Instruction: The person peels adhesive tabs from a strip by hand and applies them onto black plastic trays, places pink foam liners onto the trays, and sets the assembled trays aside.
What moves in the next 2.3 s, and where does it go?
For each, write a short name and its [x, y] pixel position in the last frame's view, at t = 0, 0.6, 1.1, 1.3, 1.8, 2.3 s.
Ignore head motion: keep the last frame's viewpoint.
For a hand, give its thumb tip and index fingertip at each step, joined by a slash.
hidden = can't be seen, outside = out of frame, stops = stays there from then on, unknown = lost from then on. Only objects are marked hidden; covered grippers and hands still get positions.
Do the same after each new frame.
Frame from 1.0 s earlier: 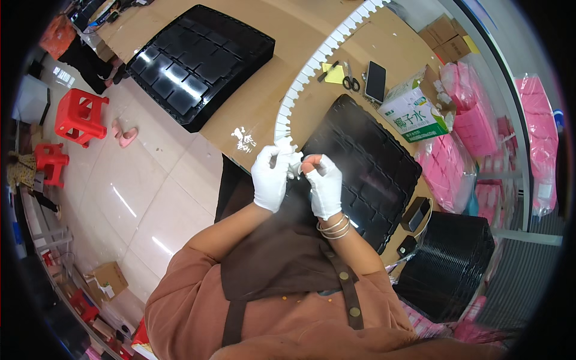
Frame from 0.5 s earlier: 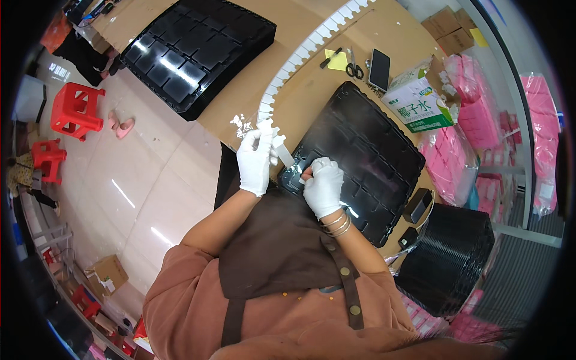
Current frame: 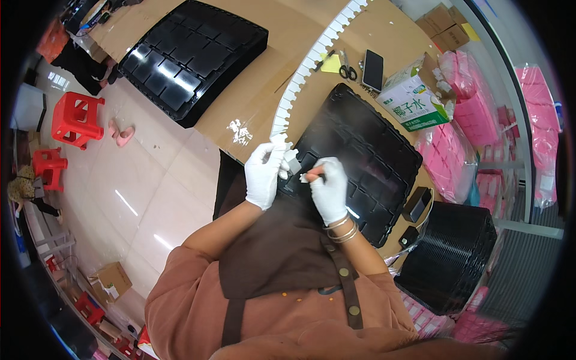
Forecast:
long white strip of adhesive tabs: [301, 74] [295, 76] [302, 76] [281, 71] [287, 79] [318, 76]
small white adhesive tab: [303, 178] [305, 190] [297, 185] [297, 184] [299, 183] hidden
left hand: [279, 146]/[284, 148] [267, 141]/[273, 144] [271, 142]/[277, 141] [270, 142]/[274, 141] [271, 145]/[277, 145] [291, 155]/[296, 157]
right hand: [308, 178]/[314, 177] [312, 186]/[317, 188] [303, 179]/[308, 177] [301, 180]/[305, 178] [305, 178]/[307, 177] [307, 164]/[311, 162]

